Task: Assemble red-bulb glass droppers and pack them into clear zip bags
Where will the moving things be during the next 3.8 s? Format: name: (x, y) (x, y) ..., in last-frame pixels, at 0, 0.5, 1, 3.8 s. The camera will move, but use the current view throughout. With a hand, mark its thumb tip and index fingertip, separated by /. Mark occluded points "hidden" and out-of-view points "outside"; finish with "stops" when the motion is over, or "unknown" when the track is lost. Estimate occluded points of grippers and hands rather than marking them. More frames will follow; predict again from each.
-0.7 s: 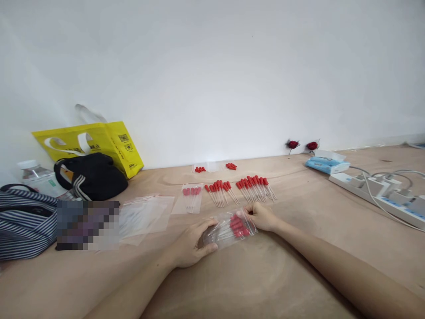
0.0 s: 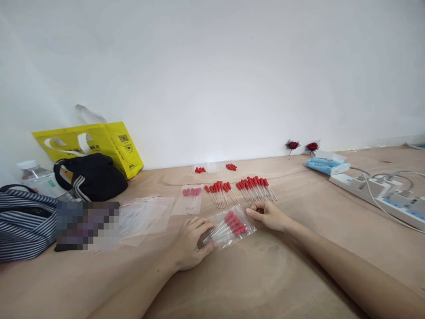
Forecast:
clear zip bag: (229, 228) (226, 233) (190, 206) (187, 202)
left hand: (216, 242)/(218, 227) (233, 222)/(228, 210) (193, 194)/(189, 190) (226, 263)/(233, 234)
right hand: (245, 213)/(252, 220) (242, 224)/(246, 226) (241, 217)/(241, 210) (251, 195)/(248, 184)

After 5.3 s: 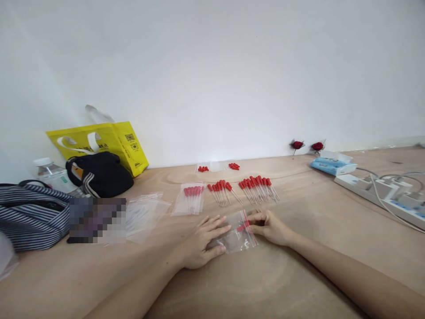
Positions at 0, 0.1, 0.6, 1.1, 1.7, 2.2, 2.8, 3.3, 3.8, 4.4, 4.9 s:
red-bulb glass dropper: hidden hidden hidden hidden (263, 203) (240, 223) (232, 231) (232, 231) (232, 231) hidden hidden
red-bulb glass dropper: hidden hidden hidden hidden (235, 193) (235, 193) (235, 193) (235, 189) (261, 202) (234, 222) (231, 226)
left hand: (225, 250)/(232, 228) (225, 251)/(233, 230) (215, 247)/(224, 233) (213, 245)/(225, 236) (214, 247)/(227, 233) (215, 248)/(222, 221) (216, 251)/(226, 231) (214, 248)/(223, 235) (215, 246)/(223, 231) (216, 247)/(221, 223) (217, 248)/(224, 229)
right hand: (246, 230)/(242, 228) (245, 229)/(240, 230) (246, 200)/(246, 201) unknown

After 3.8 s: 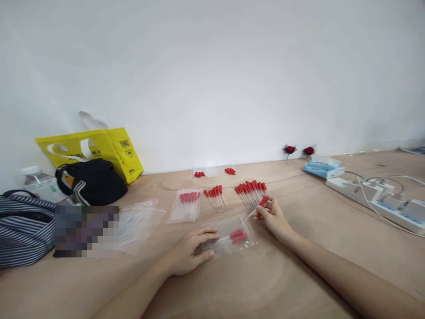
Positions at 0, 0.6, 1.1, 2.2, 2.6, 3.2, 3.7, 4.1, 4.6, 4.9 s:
red-bulb glass dropper: (258, 207) (231, 228) (229, 232) (229, 232) (229, 232) hidden hidden hidden hidden hidden
red-bulb glass dropper: hidden hidden (252, 194) (259, 206) (244, 215) (228, 231) hidden hidden hidden hidden
red-bulb glass dropper: hidden hidden hidden hidden hidden hidden (253, 188) (259, 185) (255, 208) (240, 220)
left hand: (213, 254)/(221, 238) (214, 255)/(219, 229) (214, 256)/(222, 236) (212, 255)/(218, 228) (213, 254)/(219, 224) (213, 254)/(220, 229) (214, 256)/(222, 234) (212, 256)/(216, 241) (213, 255)/(218, 234) (212, 255)/(217, 231)
right hand: (258, 204)/(262, 197) (239, 225)/(238, 234) (249, 195)/(248, 196) (253, 206)/(263, 198) (247, 208)/(250, 208) (239, 221)/(240, 226) (246, 183)/(248, 183) (256, 171)/(257, 175) (261, 197)/(264, 201) (247, 212)/(251, 211)

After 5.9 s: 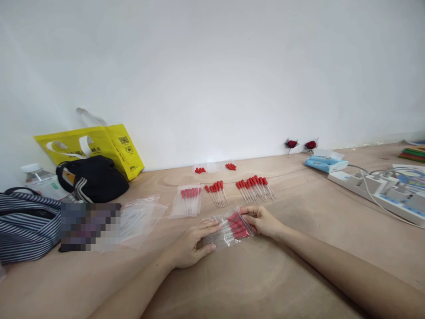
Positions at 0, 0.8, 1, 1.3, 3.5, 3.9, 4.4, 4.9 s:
clear zip bag: (229, 229) (229, 230) (228, 230) (229, 231) (174, 210) stops
clear zip bag: hidden hidden hidden hidden (142, 207) (226, 229) (230, 235) (229, 234)
left hand: (215, 248)/(224, 228) (217, 227)/(220, 218) (229, 226)/(226, 210) (232, 227)/(226, 218) (143, 207)/(149, 201) (237, 235)/(234, 218) (229, 257)/(231, 227) (229, 257)/(234, 226)
right hand: (238, 217)/(236, 217) (241, 217)/(241, 215) (244, 215)/(244, 213) (245, 215)/(246, 214) (246, 216)/(245, 217) (248, 221)/(246, 223) (246, 228)/(245, 224) (256, 253)/(243, 232)

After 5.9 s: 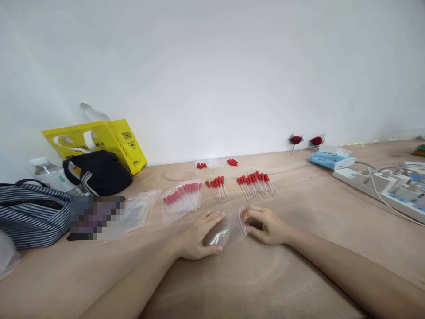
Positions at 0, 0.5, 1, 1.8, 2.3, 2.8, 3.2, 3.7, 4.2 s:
red-bulb glass dropper: hidden hidden hidden (258, 181) (263, 177) (259, 199) (242, 213) (231, 228) (231, 223)
left hand: (222, 250)/(227, 215) (223, 248)/(225, 215) (223, 243)/(225, 211) (223, 243)/(228, 219) (217, 247)/(224, 223) (219, 247)/(226, 221) (221, 246)/(226, 217) (219, 243)/(225, 217) (217, 241)/(222, 217)
right hand: (247, 228)/(244, 228) (248, 236)/(237, 230) (250, 250)/(237, 243) (253, 178)/(256, 177) (261, 167)/(261, 167) (265, 188)/(268, 186) (249, 209)/(254, 208) (241, 228)/(241, 229) (251, 197)/(251, 199)

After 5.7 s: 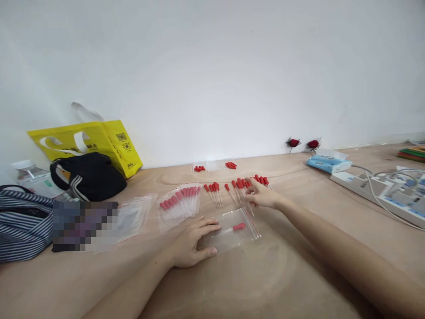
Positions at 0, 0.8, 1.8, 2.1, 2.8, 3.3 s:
red-bulb glass dropper: (249, 198) (264, 202) (249, 215) (240, 223) (232, 225) (232, 225)
left hand: (215, 253)/(223, 229) (216, 254)/(222, 228) (217, 251)/(221, 226) (216, 251)/(221, 224) (217, 250)/(222, 226) (216, 250)/(213, 239)
right hand: (245, 199)/(241, 183) (261, 201)/(264, 198) (252, 216)/(253, 213) (249, 221)/(250, 214) (239, 196)/(239, 193) unknown

